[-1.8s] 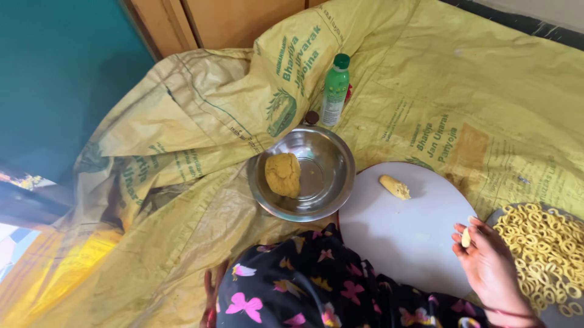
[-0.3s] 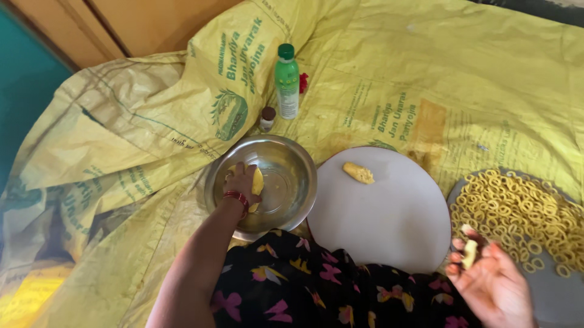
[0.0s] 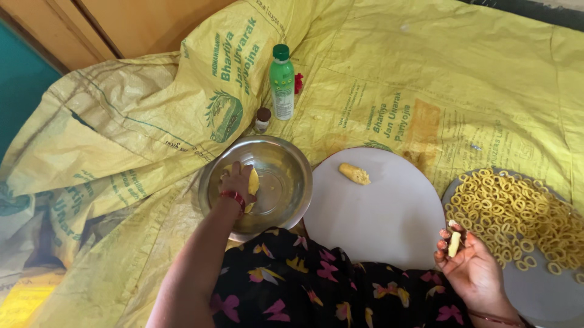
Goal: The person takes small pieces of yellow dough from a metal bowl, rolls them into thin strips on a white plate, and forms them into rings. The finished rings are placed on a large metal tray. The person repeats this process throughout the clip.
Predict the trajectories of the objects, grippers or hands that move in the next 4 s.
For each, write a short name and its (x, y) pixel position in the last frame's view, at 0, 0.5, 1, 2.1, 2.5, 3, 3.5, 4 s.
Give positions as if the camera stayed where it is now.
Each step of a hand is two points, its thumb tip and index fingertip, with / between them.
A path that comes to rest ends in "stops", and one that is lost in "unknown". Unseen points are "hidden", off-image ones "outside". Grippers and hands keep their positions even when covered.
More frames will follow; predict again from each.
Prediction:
small yellow dough strip: (454, 243) (453, 233) (451, 231) (449, 227) (375, 216) (363, 212) hidden hidden
left hand: (254, 202)/(251, 167) (254, 177)/(238, 162) (257, 176)/(240, 160) (407, 250)/(403, 233) (357, 291)/(346, 269) (327, 218)/(315, 203) (339, 231)/(333, 198) (342, 229)/(327, 216)
right hand: (469, 232)/(453, 226) (464, 228)/(455, 221) (458, 227)/(452, 218) (462, 225)/(450, 207) (379, 216)/(382, 207) (408, 190)/(417, 184) (339, 196)/(355, 177) (363, 188)/(384, 174)

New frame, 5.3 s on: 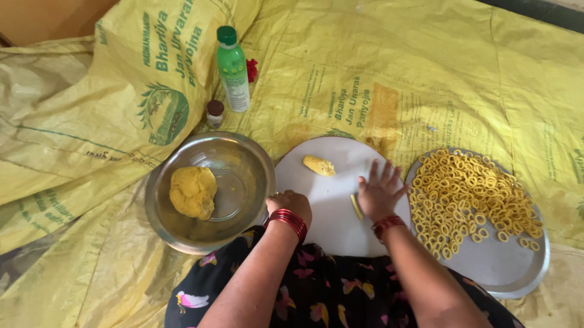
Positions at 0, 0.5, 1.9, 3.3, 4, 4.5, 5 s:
left hand: (300, 208)/(293, 202) (300, 209)/(295, 204) (333, 276)/(330, 267) (321, 180)/(318, 184) (303, 155)/(306, 160) (304, 150)/(310, 156) (306, 152)/(312, 158)
right hand: (361, 177)/(377, 161) (323, 222)/(338, 201) (334, 225)/(348, 208) (321, 230)/(340, 208) (321, 216)/(346, 198) (339, 178)/(363, 167) (325, 197)/(351, 183)

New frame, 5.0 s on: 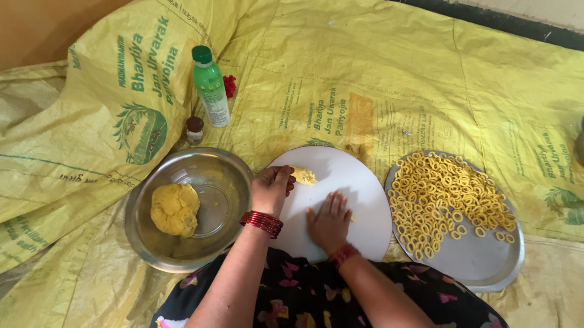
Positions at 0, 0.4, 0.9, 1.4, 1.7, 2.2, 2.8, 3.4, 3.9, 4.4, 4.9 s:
small yellow dough strip: (341, 212) (341, 215) (342, 211) (335, 219) (344, 208) (333, 218) (337, 215) (339, 204) (334, 210) (328, 214) (319, 226)
left hand: (286, 167)/(292, 173) (285, 166)/(292, 172) (283, 168)/(289, 174) (284, 168)/(291, 174) (284, 168)/(290, 173) (286, 170)/(292, 175) (285, 170)/(290, 175) (285, 171)/(289, 176) (285, 172)/(289, 176) (288, 178)/(289, 179) (315, 218)/(315, 205)
right hand: (309, 209)/(334, 194) (307, 218)/(329, 198) (307, 209)/(328, 189) (293, 236)/(308, 210) (306, 202)/(322, 182) (299, 239)/(319, 214) (305, 238)/(322, 211) (320, 211)/(339, 190) (314, 234)/(336, 211) (329, 230)/(342, 214) (325, 217)/(321, 218)

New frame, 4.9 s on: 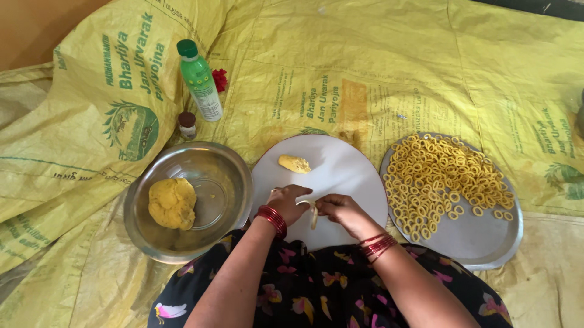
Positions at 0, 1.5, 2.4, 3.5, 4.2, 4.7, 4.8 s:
small yellow dough strip: (314, 213) (332, 200) (333, 197) (338, 195) (322, 206) (322, 207) (327, 202)
left hand: (310, 205)/(310, 193) (284, 174)/(283, 176) stops
right hand: (320, 205)/(317, 206) (313, 218)/(332, 195) (316, 214)/(332, 192) (353, 210)/(365, 187) (315, 239)/(317, 206) (315, 243)/(317, 208) (322, 232)/(328, 201)

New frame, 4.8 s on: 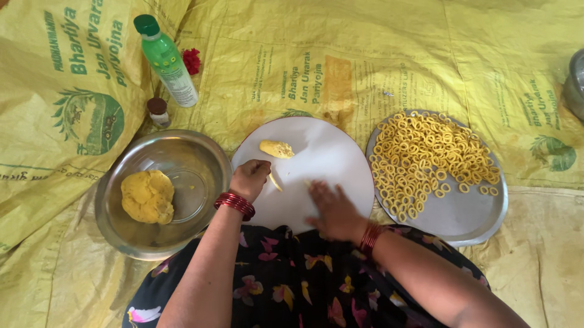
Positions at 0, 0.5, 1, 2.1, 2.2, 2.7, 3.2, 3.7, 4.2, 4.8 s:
small yellow dough strip: (313, 189) (316, 186) (322, 183) (312, 191) (312, 190) (324, 181) (329, 175) (334, 185) (336, 183) (335, 179)
right hand: (309, 220)/(314, 187) (309, 214)/(315, 181) (322, 207)/(329, 174) (313, 233)/(316, 194) (314, 230)/(318, 193) (325, 208)/(337, 176) (338, 208)/(335, 183) (341, 196)/(356, 174) (331, 203)/(347, 178) (325, 197)/(343, 178)

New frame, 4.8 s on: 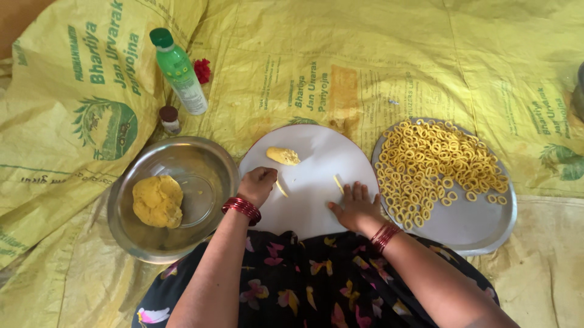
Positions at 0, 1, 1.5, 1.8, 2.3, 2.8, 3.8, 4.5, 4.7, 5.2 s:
small yellow dough strip: (339, 185) (320, 191) (333, 174) (335, 175) (338, 177) hidden hidden (342, 187) (342, 187) hidden
right hand: (330, 203)/(348, 184) (302, 222)/(316, 191) (318, 196)/(334, 166) (300, 216)/(311, 185) (344, 182)/(358, 158) (297, 228)/(300, 194) (316, 202)/(321, 174) (359, 164)/(370, 148) (354, 163)/(368, 146) (300, 210)/(307, 182)

